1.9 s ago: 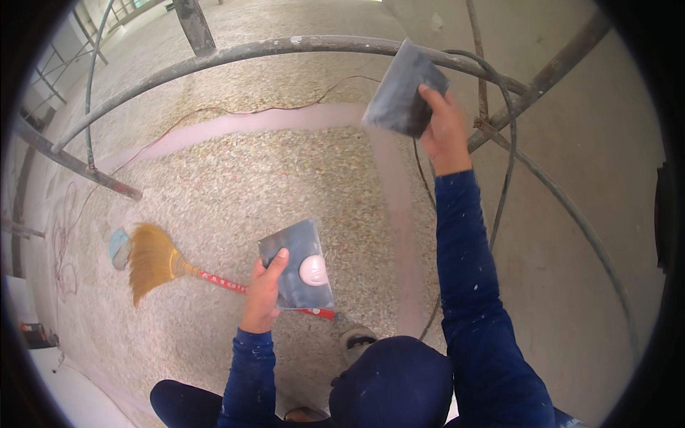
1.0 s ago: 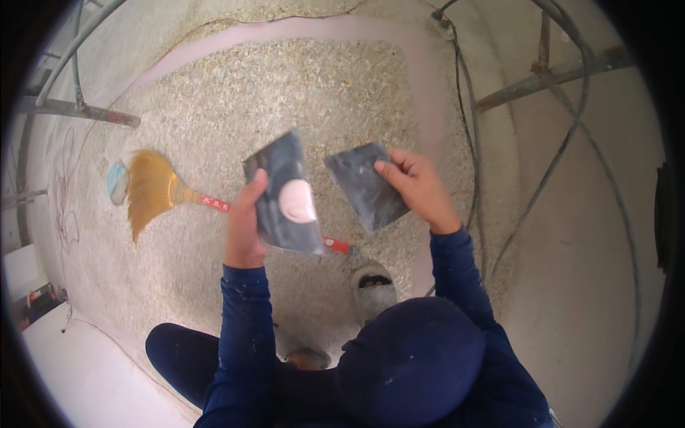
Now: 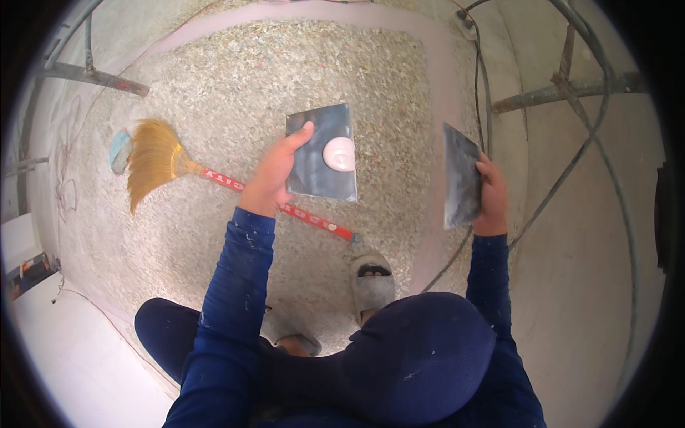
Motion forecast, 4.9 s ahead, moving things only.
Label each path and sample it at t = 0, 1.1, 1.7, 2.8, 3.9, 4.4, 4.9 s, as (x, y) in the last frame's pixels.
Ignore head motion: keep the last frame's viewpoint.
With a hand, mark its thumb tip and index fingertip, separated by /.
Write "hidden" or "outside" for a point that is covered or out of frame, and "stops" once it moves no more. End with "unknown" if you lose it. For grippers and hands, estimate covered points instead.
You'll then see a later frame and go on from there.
dark steel putty scraper blade: (322, 152) (349, 160) (213, 164) (186, 194) (180, 209) (191, 192) (216, 168)
grey steel putty scraper blade: (461, 177) (416, 158) (457, 133) (449, 169) (450, 135) (445, 192) (438, 239)
left hand: (310, 124)/(327, 129) (347, 123)/(353, 129) (196, 132)/(216, 128) (171, 174)/(187, 169) (161, 188)/(178, 182) (176, 170)/(191, 163) (203, 145)/(221, 139)
right hand: (479, 156)/(460, 142) (429, 188)/(395, 183) (470, 141)/(454, 129) (447, 181)/(439, 159) (449, 145)/(436, 125) (443, 204)/(431, 182) (435, 255)/(425, 232)

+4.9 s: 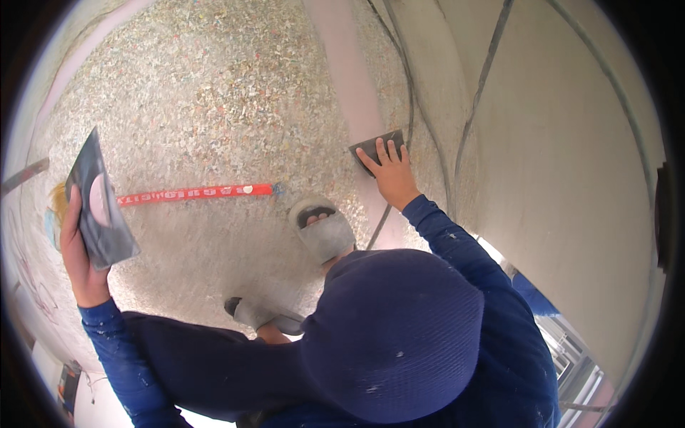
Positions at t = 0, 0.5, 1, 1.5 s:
dark steel putty scraper blade: (100, 201) (345, 160) (458, 282) (381, 188)
grey steel putty scraper blade: (378, 152) (466, 218) (500, 329) (473, 299)
left hand: (77, 189)/(92, 170) (343, 110)/(365, 123) (494, 267)/(483, 251) (394, 175)/(387, 172)
right hand: (383, 171)/(360, 150) (478, 253)/(440, 220) (490, 349)/(464, 329) (475, 310)/(473, 280)

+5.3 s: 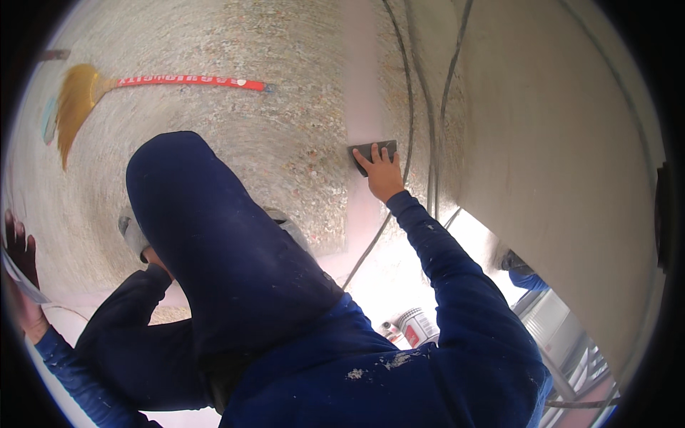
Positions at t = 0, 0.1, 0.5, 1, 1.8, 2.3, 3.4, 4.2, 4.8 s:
dark steel putty scraper blade: hidden (24, 250) (281, 141) (327, 132) (279, 101) (276, 98) (289, 115) (295, 114) (175, 102)
grey steel putty scraper blade: (372, 156) (372, 167) (388, 174) (377, 156) (374, 199) (371, 169) (371, 151) (371, 242) (132, 216)
right hand: (374, 171)/(355, 149) (372, 183)/(355, 160) (399, 197)/(380, 160) (394, 185)/(340, 156) (373, 214)/(358, 193) (371, 185)/(355, 162) (370, 164)/(356, 142) (368, 258)/(358, 233) (221, 251)/(47, 189)

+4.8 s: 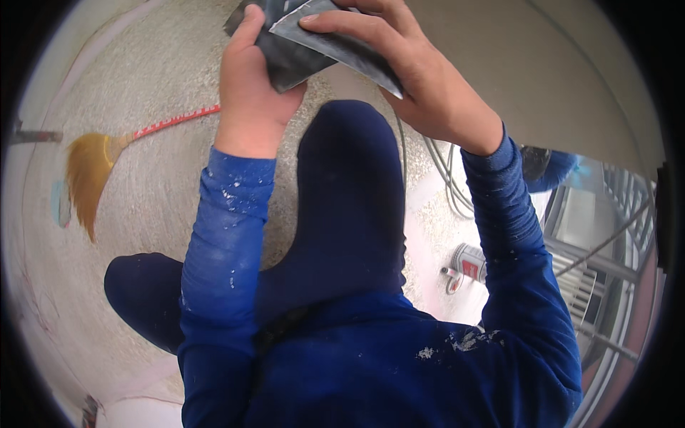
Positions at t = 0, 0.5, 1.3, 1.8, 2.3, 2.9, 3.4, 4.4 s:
dark steel putty scraper blade: (284, 53) (391, 72) (453, 125) (359, 156) (375, 206) (333, 163) (333, 170) (189, 100)
grey steel putty scraper blade: (340, 43) (504, 110) (482, 195) (472, 195) (400, 181) (363, 146) (363, 154) (417, 199)
long black power cable: (402, 144) (402, 144) (402, 144) (402, 144) (402, 144) (396, 193) (420, 172) (420, 172)
left hand: (244, 5)/outside (343, 6)/(375, 6) (450, 98)/(470, 99) (361, 129)/(366, 143) (381, 183)/(379, 191) (335, 137)/(339, 147) (331, 146)/(340, 158) (189, 73)/(202, 73)
right hand: (361, 78)/(312, 18) (505, 126)/(518, 81) (508, 184)/(495, 173) (493, 192)/(475, 178) (408, 193)/(391, 183) (394, 212)/(398, 213) (417, 189)/(421, 186) (422, 207)/(416, 191)

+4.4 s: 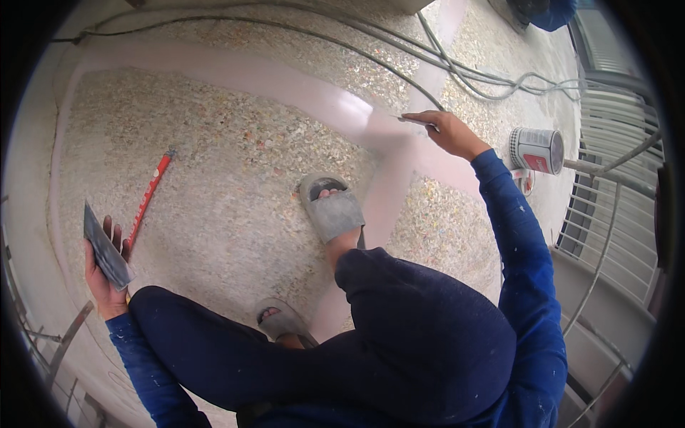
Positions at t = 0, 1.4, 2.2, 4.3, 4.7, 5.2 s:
grey steel putty scraper blade: (417, 122) (383, 122) (375, 113) (420, 147) (352, 105) (404, 138)
right hand: (430, 130)/(408, 114) (402, 136)/(367, 130) (395, 126)/(361, 123) (432, 153)/(404, 146) (371, 110)/(336, 111) (421, 151)/(389, 146)

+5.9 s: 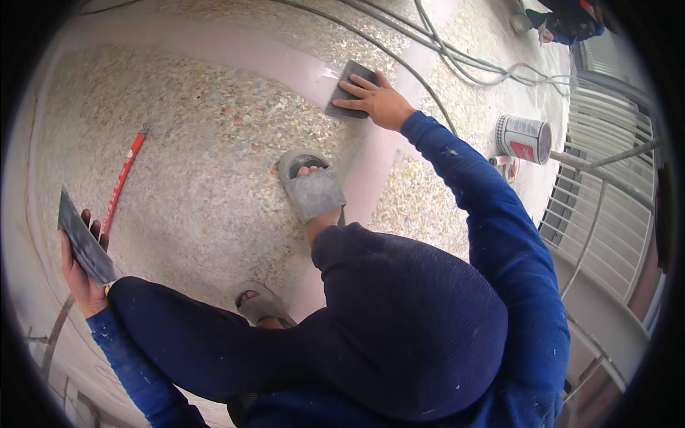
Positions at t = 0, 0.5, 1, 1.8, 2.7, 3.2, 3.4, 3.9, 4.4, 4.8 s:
dark steel putty scraper blade: (84, 240) (95, 220) (303, 134) (315, 155) (246, 76) (281, 71) (300, 93) (119, 158) (129, 152) (124, 159)
grey steel putty scraper blade: (353, 91) (404, 127) (361, 161) (393, 94) (331, 120) (346, 117) (362, 104) (408, 177) (364, 204) (366, 192)
left hand: (62, 236)/(74, 212) (73, 208)/(92, 188) (266, 113)/(294, 110) (287, 125)/(313, 123) (218, 84)/(262, 63) (267, 84)/(295, 69) (292, 100)/(307, 101) (95, 148)/(116, 139) (103, 143)/(126, 136) (99, 150)/(121, 143)
right hand: (371, 105)/(334, 102) (418, 143)/(387, 135) (362, 175)/(338, 136) (405, 76)/(381, 83) (353, 116)/(338, 110) (362, 114)/(350, 111) (387, 97)/(372, 98) (414, 183)/(410, 169) (360, 215)/(356, 190) (363, 204)/(360, 178)

